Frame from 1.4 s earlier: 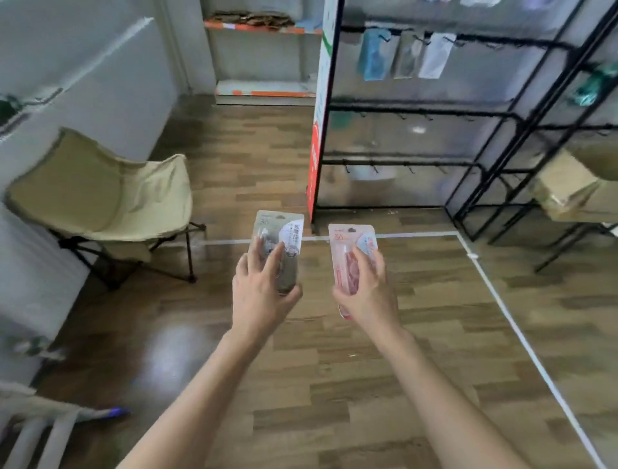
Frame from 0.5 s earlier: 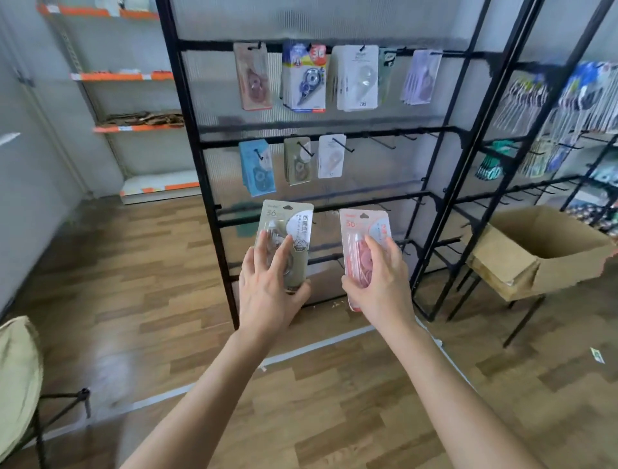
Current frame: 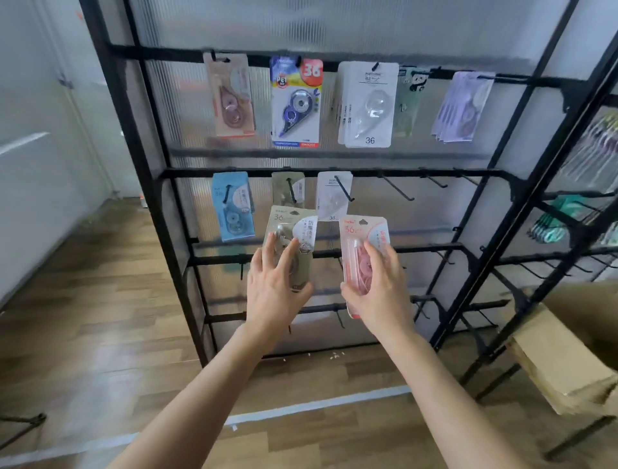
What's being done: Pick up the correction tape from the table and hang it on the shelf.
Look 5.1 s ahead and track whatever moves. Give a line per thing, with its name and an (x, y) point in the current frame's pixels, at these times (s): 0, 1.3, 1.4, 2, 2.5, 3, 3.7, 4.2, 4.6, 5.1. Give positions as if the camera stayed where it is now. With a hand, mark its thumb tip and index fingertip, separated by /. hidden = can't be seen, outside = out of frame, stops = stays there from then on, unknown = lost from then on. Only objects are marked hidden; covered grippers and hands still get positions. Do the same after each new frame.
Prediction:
olive correction tape pack: (289, 249) (289, 200) (292, 198) (292, 198) (292, 198) (292, 198) (292, 198) (292, 198) hidden hidden
pink correction tape pack: (365, 263) (347, 207) (346, 206) (279, 147) (225, 99) (232, 99) (231, 104) (231, 104) hidden hidden
left hand: (311, 280)/(294, 236) (301, 223)/(286, 192) (297, 218)/(284, 190) (214, 176)/(196, 143) (204, 168)/(191, 134) (210, 194)/(202, 156) (223, 214)/(209, 179) (140, 395)/(97, 364) unknown
right hand: (342, 283)/(363, 242) (332, 227)/(348, 192) (331, 225)/(347, 190) (263, 168)/(277, 126) (207, 124)/(222, 82) (210, 117)/(227, 82) (241, 197)/(246, 161) (196, 335)/(185, 290) outside unknown

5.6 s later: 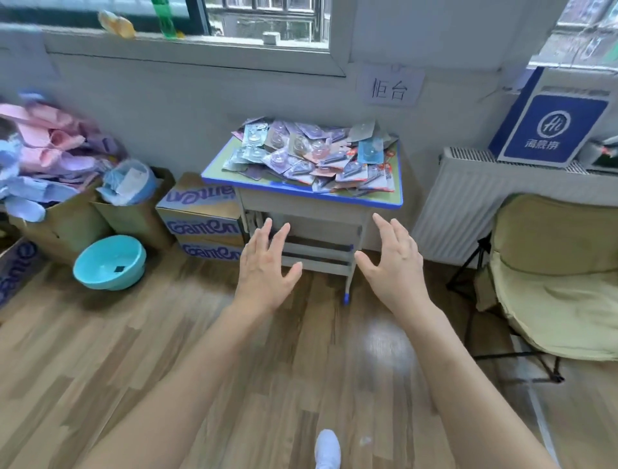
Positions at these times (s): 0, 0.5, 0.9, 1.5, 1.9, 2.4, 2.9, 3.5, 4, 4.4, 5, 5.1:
purple correction tape pack: (278, 161) (278, 161) (278, 161) (278, 161) (278, 161) (280, 161) (282, 173) (312, 342) outside hidden hidden hidden
blue and red correction tape pack: (333, 158) (333, 158) (333, 158) (333, 158) (333, 158) (336, 163) (327, 201) outside outside hidden hidden hidden
left hand: (299, 256)/(284, 217) (286, 165)/(276, 141) (292, 158)/(287, 140) (295, 164)/(291, 150) (294, 164)/(291, 150) (285, 165)/(287, 151) (281, 181)/(293, 164) (285, 361)/(325, 349) outside unknown
right hand: (358, 249)/(376, 210) (322, 162)/(336, 141) (316, 156)/(333, 144) (316, 155)/(338, 148) (314, 166)/(337, 151) (315, 161)/(342, 151) (304, 194)/(337, 191) (267, 447)/outside unknown

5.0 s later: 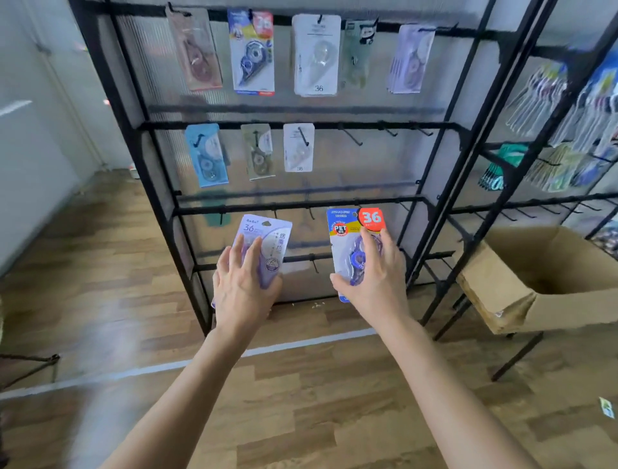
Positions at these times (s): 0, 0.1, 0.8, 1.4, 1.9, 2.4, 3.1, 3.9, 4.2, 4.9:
purple correction tape pack: (257, 257) (261, 237) (223, 118) (276, 98) (394, 75) (447, 59) (430, 62) (417, 65) stops
blue and red correction tape pack: (356, 251) (353, 232) (288, 99) (341, 99) (439, 109) (467, 112) (464, 109) (448, 118) (399, 137) (360, 175)
left hand: (277, 273)/(257, 238) (280, 255)/(260, 221) (240, 134)/(219, 107) (290, 111)/(273, 89) (404, 93)/(391, 68) (460, 73)/(446, 49) (444, 77)/(433, 51) (413, 96)/(409, 65) (354, 128)/(344, 107) (320, 139)/(315, 128)
right hand: (332, 274)/(364, 230) (331, 251)/(359, 216) (270, 107)/(292, 82) (320, 109)/(345, 81) (417, 123)/(447, 93) (449, 124)/(478, 95) (446, 122)/(476, 92) (433, 125)/(457, 102) (392, 146)/(407, 121) (348, 182)/(362, 162)

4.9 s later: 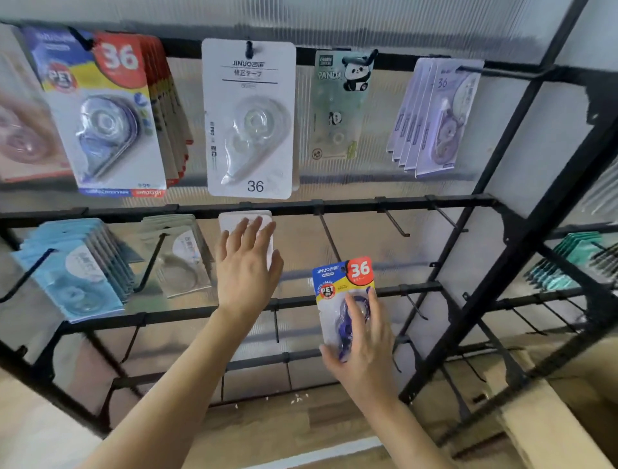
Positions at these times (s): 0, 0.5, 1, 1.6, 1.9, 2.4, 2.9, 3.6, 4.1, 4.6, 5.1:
blue and red correction tape pack: (346, 309) (323, 246) (317, 234) stops
left hand: (272, 253)/(266, 230) (274, 251)/(270, 233) (274, 252)/(269, 232) (294, 407)/(276, 355) outside unknown
right hand: (323, 336)/(349, 295) (306, 270)/(327, 231) (313, 284)/(321, 248) (336, 404)/(337, 347) outside unknown

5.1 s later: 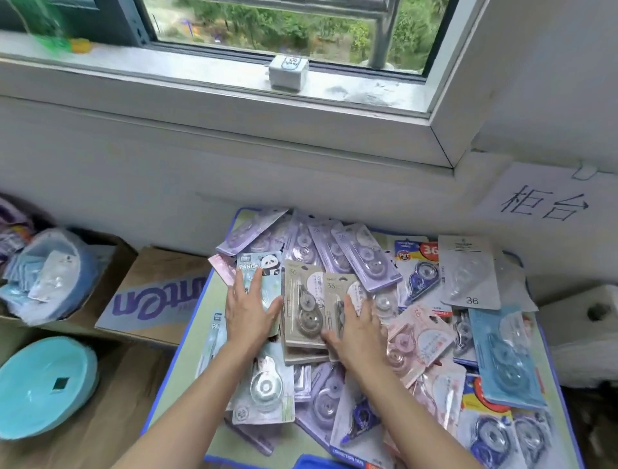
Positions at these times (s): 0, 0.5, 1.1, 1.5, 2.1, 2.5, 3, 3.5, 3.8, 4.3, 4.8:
panda correction tape pack: (258, 292) (258, 289) (255, 291) (291, 358) outside hidden hidden hidden hidden hidden hidden
olive correction tape pack: (346, 311) (342, 312) (345, 305) (379, 456) hidden hidden hidden hidden hidden hidden hidden
left hand: (280, 294)/(256, 264) (280, 301)/(256, 264) (277, 310)/(259, 262) (303, 402)/(312, 341) outside unknown
right hand: (318, 326)/(349, 288) (322, 335)/(344, 290) (312, 330)/(353, 287) outside/(396, 443) unknown

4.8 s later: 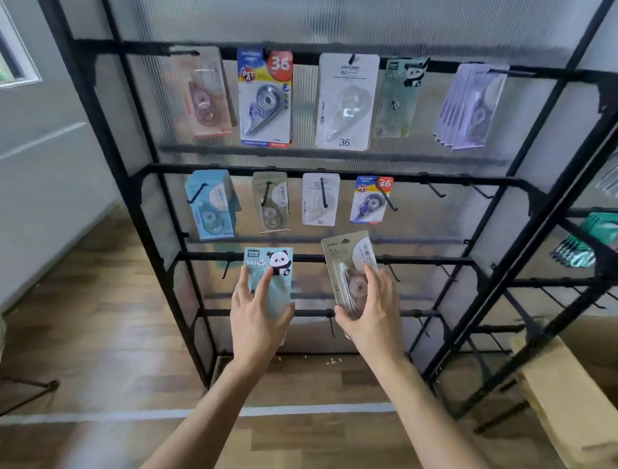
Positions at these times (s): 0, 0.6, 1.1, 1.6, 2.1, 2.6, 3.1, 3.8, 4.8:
panda correction tape pack: (267, 289) (284, 252) (210, 247) (202, 248) (207, 244) (272, 253) (402, 223) (424, 95) (415, 98)
olive correction tape pack: (353, 277) (363, 242) (274, 231) (272, 223) (271, 198) (271, 208) stops
left hand: (292, 302)/(271, 266) (308, 266)/(286, 237) (234, 260)/(212, 229) (225, 263)/(205, 233) (226, 260)/(211, 227) (288, 272)/(277, 238) (416, 248)/(407, 208) (444, 116)/(431, 77) (429, 124)/(421, 82)
right hand: (337, 310)/(365, 269) (351, 266)/(374, 232) (263, 260)/(275, 223) (255, 254)/(271, 221) (261, 218)/(274, 188) (319, 252)/(333, 228) (442, 240)/(453, 215) (456, 196)/(465, 171) (438, 183)/(444, 158)

